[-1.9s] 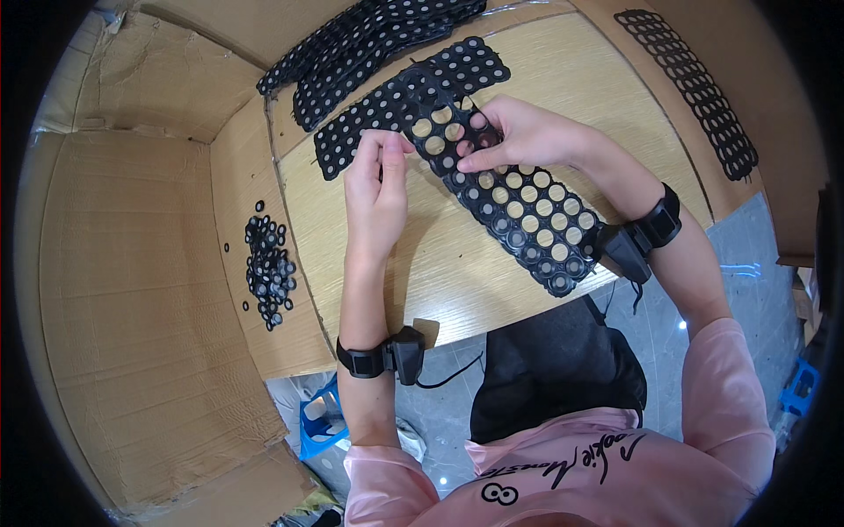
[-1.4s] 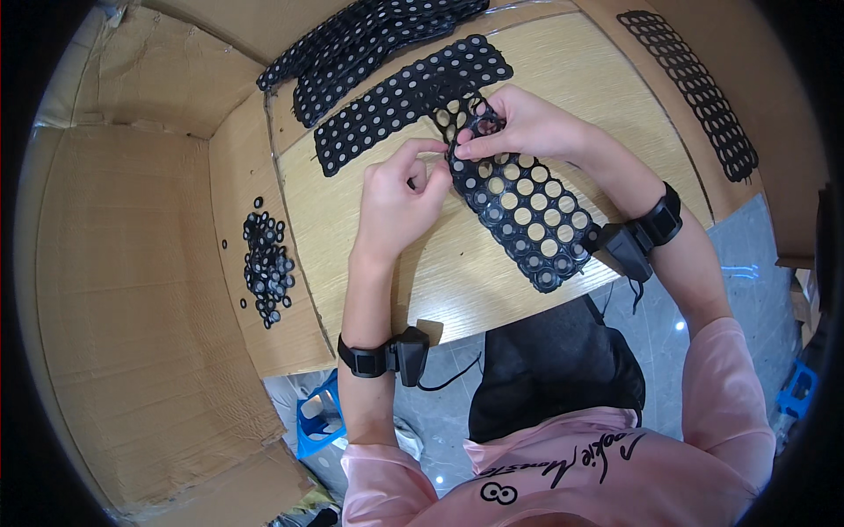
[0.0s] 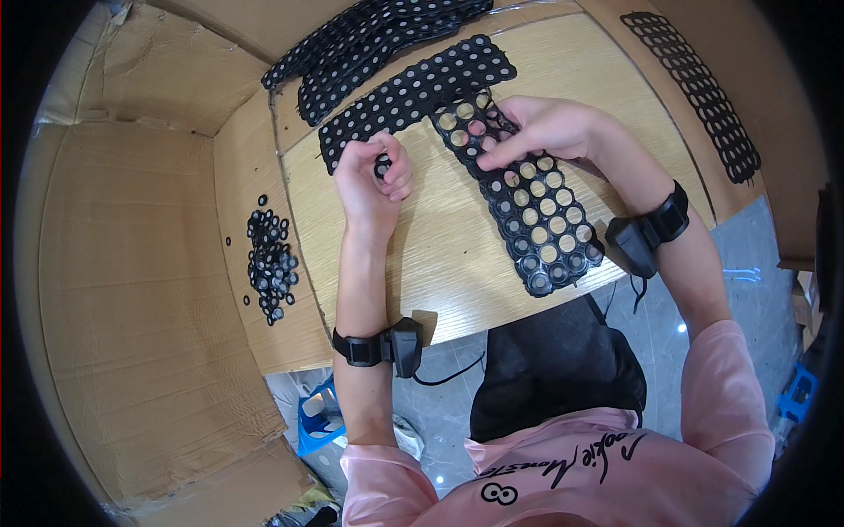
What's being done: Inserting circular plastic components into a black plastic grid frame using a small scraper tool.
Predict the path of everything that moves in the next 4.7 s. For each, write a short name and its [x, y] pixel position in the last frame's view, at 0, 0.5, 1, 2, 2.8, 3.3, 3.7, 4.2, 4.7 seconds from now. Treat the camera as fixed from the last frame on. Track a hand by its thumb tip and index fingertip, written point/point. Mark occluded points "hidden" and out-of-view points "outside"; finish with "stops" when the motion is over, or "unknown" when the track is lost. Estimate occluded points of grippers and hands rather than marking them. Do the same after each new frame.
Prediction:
black perforated grid sheet: [512, 178] [511, 173] [509, 173] [508, 158] [502, 158] [502, 158] [503, 158] [501, 156] [497, 153]
handful of small black rings: [382, 166] [423, 170] [433, 184] [378, 162] [422, 160] [433, 171] [434, 176] [432, 176] [424, 141]
left hand: [382, 145]/[384, 157] [450, 155]/[449, 148] [464, 169]/[457, 157] [370, 133]/[386, 139] [442, 148]/[441, 142] [455, 159]/[454, 145] [461, 168]/[461, 160] [460, 164]/[467, 164] [419, 139]/[435, 142]
right hand: [479, 161]/[476, 148] [483, 169]/[479, 144] [478, 175]/[476, 156] [485, 160]/[472, 129] [475, 157]/[468, 133] [475, 159]/[469, 143] [469, 159]/[468, 156] [469, 162]/[470, 161] [469, 146]/[468, 143]

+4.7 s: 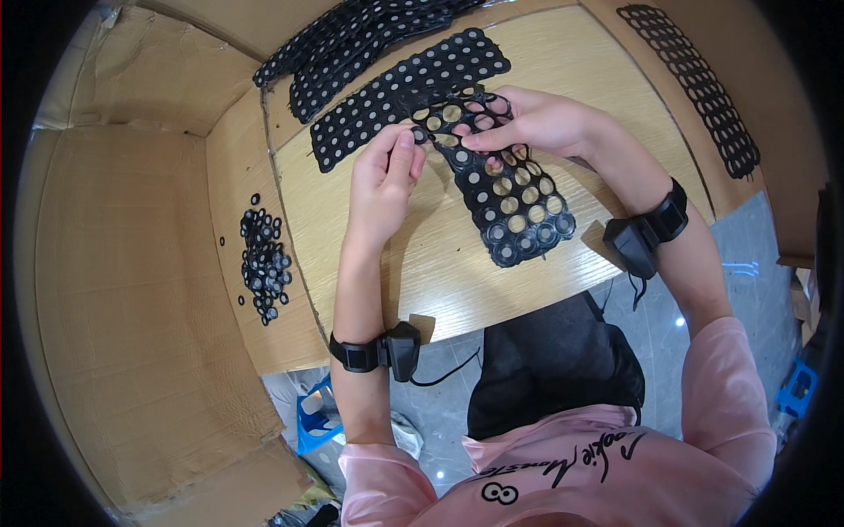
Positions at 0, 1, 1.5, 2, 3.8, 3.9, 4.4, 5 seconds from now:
black perforated grid sheet: [491, 149] [488, 134] [486, 122] [479, 116] [482, 107] stops
handful of small black rings: [415, 137] [402, 164] [419, 166] hidden hidden hidden [424, 170] [410, 167]
left hand: [411, 136]/[427, 138] [428, 143]/[427, 135] [444, 158]/[444, 143] [445, 154]/[445, 150] [437, 149]/[437, 139] [439, 150]/[439, 139] [455, 162]/[452, 148] [439, 146]/[441, 146]
right hand: [461, 141]/[461, 138] [474, 160]/[469, 135] [465, 141]/[463, 131] [456, 139]/[456, 127] [465, 157]/[459, 121] [465, 156]/[458, 120] [469, 159]/[452, 129] [467, 152]/[452, 127]

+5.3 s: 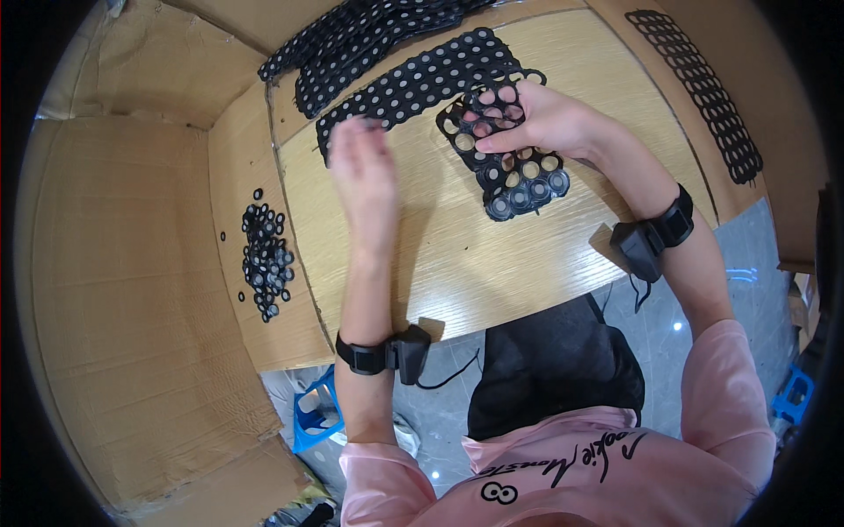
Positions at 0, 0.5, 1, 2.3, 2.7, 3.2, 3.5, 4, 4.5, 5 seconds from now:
black perforated grid sheet: [491, 108] [479, 135] [494, 115] [486, 118] [488, 114] [485, 114] [487, 113] [491, 107] [487, 111] [484, 112]
handful of small black rings: [413, 162] [402, 160] [432, 173] [430, 173] [426, 160] [409, 127] [390, 147] [402, 150] [428, 160] [431, 159]
left hand: [367, 122]/[386, 126] [400, 124]/[411, 133] [460, 160]/[458, 155] [459, 161]/[458, 162] [447, 148]/[461, 160] [389, 120]/[408, 129] [376, 120]/[397, 123] [430, 134]/[435, 128] [455, 150]/[452, 146] [453, 145]/[464, 155]
right hand: [479, 148]/[465, 121] [501, 201]/[456, 155] [494, 167]/[480, 138] [471, 161]/[462, 145] [477, 151]/[462, 133] [472, 140]/[465, 132] [468, 137]/[464, 133] [474, 137]/[461, 116] [478, 151]/[471, 112] [473, 152]/[468, 116]

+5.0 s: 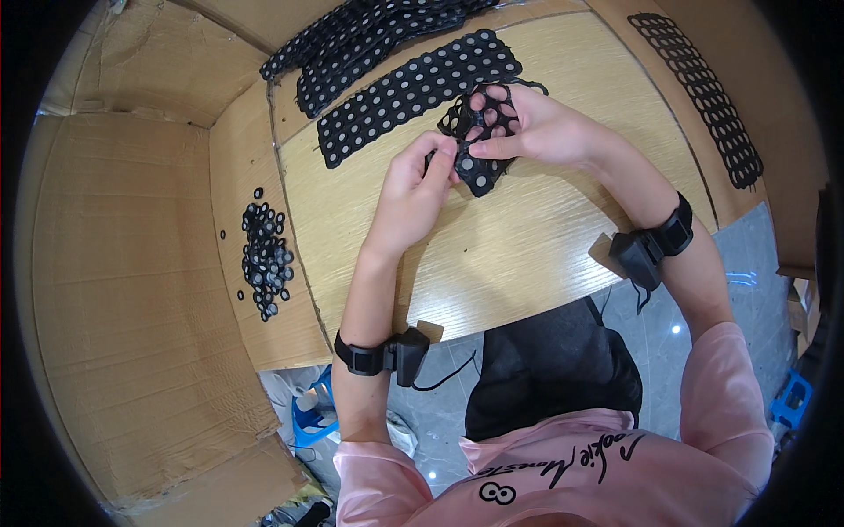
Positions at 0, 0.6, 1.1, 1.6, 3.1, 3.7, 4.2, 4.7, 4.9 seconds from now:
black perforated grid sheet: [484, 115] [487, 112] [489, 110] [491, 114] [486, 115] [486, 113] [484, 107] [504, 71] outside
handful of small black rings: [430, 161] [394, 150] [395, 154] [425, 167] [400, 157] hidden hidden hidden hidden
left hand: [452, 147]/[463, 157] [374, 121]/[397, 114] [415, 131]/[427, 140] [455, 155]/[453, 147] [389, 123]/[413, 129] [364, 130]/[368, 150] [249, 202]/[246, 204] [222, 273]/[218, 265] [411, 506]/[403, 509]
right hand: [472, 154]/[467, 118] [475, 136]/[472, 106] [484, 155]/[472, 113] [480, 154]/[469, 109] [483, 155]/[470, 112] [481, 147]/[469, 103] [476, 115]/[469, 97] [505, 28]/[485, 25] outside

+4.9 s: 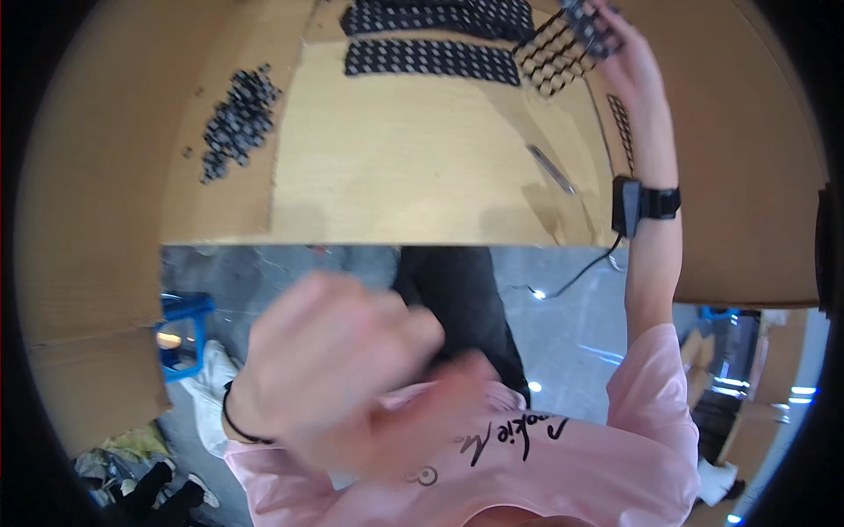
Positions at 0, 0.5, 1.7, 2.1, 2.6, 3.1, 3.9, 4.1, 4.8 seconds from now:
black perforated grid sheet: [564, 46] [573, 135] [523, 142] [499, 140] [506, 146] stops
small silver scraper blade: [551, 169] [551, 169] [556, 198] [536, 127] [476, 131] [470, 138] [457, 125] [460, 122] [472, 139]
left hand: [412, 347]/[420, 332] [282, 329]/[244, 281] [459, 108]/[450, 106] [443, 108]/[429, 106] [434, 106]/[419, 107] [433, 106]/[421, 108] [430, 111]/[423, 114] [434, 113]/[430, 115] [426, 113]/[418, 107]
right hand: [609, 12]/[597, 4] [590, 122]/[581, 112] [551, 192]/[560, 188] [531, 104]/[521, 119] [472, 101]/[457, 114] [455, 118]/[463, 135] [451, 111]/[454, 124] [456, 109]/[457, 121] [460, 118]/[458, 135]

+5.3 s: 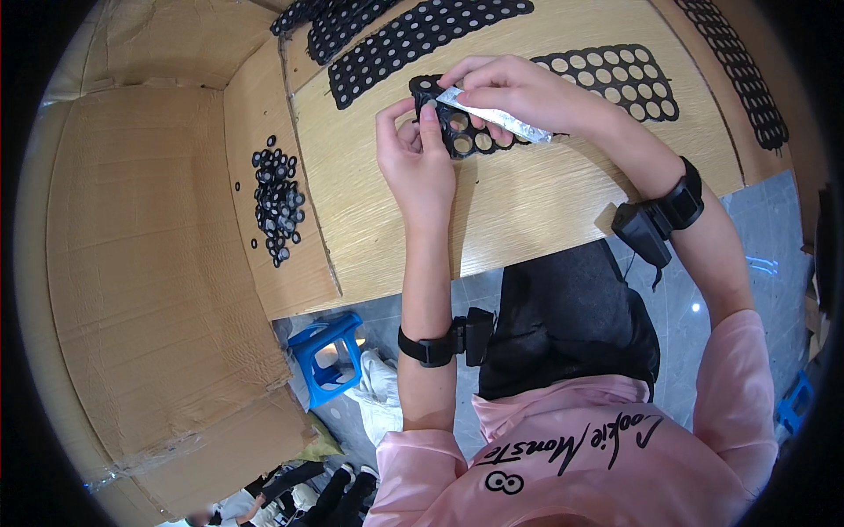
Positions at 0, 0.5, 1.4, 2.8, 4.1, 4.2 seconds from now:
black perforated grid sheet: [550, 95] [554, 93] [545, 91] [538, 88] [525, 83] [526, 83]
small silver scraper blade: [494, 116] [498, 122] [494, 105] [490, 144] [490, 153] [491, 153]
left hand: [429, 106]/[420, 103] [427, 109]/[421, 106] [420, 110]/[420, 114] [423, 128]/[416, 137] [426, 151]/[424, 151] [426, 151]/[424, 151]
right hand: [462, 98]/[469, 118] [466, 103]/[475, 118] [460, 87]/[472, 100] [462, 132]/[473, 140] [457, 140]/[477, 154] [457, 142]/[479, 155]

